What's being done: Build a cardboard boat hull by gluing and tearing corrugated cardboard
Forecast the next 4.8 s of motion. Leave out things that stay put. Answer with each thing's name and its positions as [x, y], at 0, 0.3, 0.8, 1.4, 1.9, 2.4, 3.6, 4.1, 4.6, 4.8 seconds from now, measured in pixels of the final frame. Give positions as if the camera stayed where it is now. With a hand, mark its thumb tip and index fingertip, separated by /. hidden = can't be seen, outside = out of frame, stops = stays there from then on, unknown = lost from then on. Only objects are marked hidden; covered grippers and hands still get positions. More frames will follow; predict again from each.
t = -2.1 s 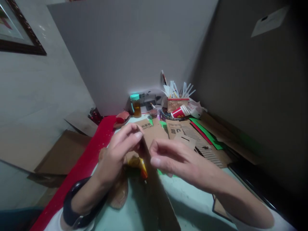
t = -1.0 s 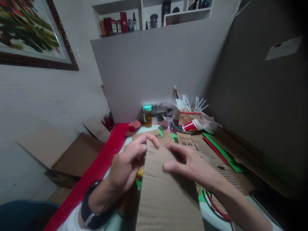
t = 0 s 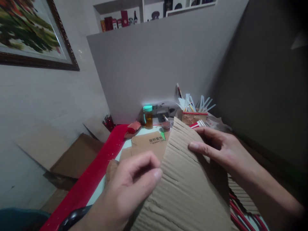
creased brown cardboard sheet: [187, 186] [188, 190] [188, 189] [178, 148] [173, 150] [173, 152] [159, 165] [153, 160] [162, 162] [162, 156]
left hand: [164, 165]/[157, 182] [169, 170]/[164, 182] [167, 164]/[152, 184] [166, 172]/[162, 194] [178, 193]/[174, 210] [184, 208]/[185, 208] [156, 155]/[148, 172] [149, 151]/[146, 159] [158, 159]/[154, 171] [166, 169]/[163, 187]
right hand: [185, 143]/[186, 136] [183, 142]/[187, 137] [184, 142]/[185, 138] [173, 168]/[180, 182] [163, 173]/[174, 183] [174, 170]/[185, 190] [160, 205]/[167, 197] [148, 210]/[154, 221] [159, 195]/[162, 201] [168, 183]/[175, 194]

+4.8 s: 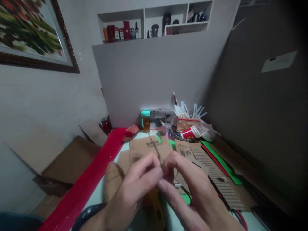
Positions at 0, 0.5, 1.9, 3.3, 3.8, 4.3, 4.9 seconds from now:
creased brown cardboard sheet: [158, 156] [164, 154] [164, 156] [167, 153] [168, 155] [168, 157] [172, 163]
left hand: [162, 166]/[159, 180] [172, 169]/[171, 181] [162, 175]/[171, 191] [156, 171]/[164, 185] [158, 177]/[167, 186] [156, 172]/[165, 183] [154, 166]/[161, 179]
right hand: [163, 177]/[168, 184] [173, 182]/[173, 192] [171, 177]/[174, 187] [169, 168]/[169, 178] [173, 175]/[168, 186] [175, 169]/[172, 180] [178, 160]/[173, 154]

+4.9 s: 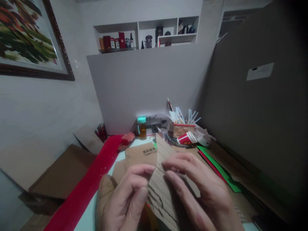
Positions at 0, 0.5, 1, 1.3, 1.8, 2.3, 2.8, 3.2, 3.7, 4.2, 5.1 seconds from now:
creased brown cardboard sheet: [165, 178] [165, 167] [163, 180] [162, 184] [154, 183] [139, 178] [139, 177] [141, 177] [147, 178] [150, 179] [155, 187]
right hand: [171, 175]/[165, 169] [170, 182]/[165, 175] [173, 180]/[172, 190] [170, 179]/[171, 189] [163, 187]/[164, 194] [164, 195]/[157, 204] [162, 188]/[160, 200] [161, 196]/[155, 199] [159, 189]/[157, 194] [165, 192]/[157, 197] [161, 193]/[158, 196]

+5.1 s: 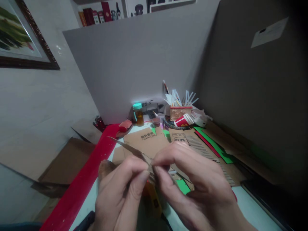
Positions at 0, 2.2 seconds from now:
left hand: [143, 171]/[156, 180] [141, 172]/[149, 182]
right hand: [153, 168]/[151, 171] [166, 158]/[163, 163]

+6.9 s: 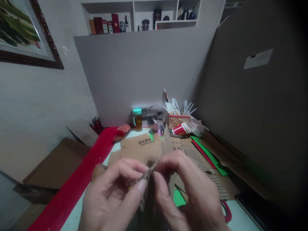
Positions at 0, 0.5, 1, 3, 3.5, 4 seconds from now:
creased brown cardboard sheet: [153, 171] [155, 178] [154, 177] [175, 195] [153, 157] [155, 156]
right hand: [160, 173]/[158, 179] [166, 167]/[165, 177] [163, 172]/[157, 177] [170, 160]/[161, 153] [159, 174]/[151, 167] [157, 181]/[149, 175]

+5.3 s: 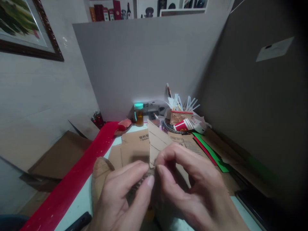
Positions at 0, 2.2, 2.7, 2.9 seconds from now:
creased brown cardboard sheet: [158, 153] [178, 163] [159, 144] [148, 131]
right hand: [162, 168]/[161, 177] [200, 130]/[198, 132] [206, 117]/[198, 119] [199, 130]/[190, 146]

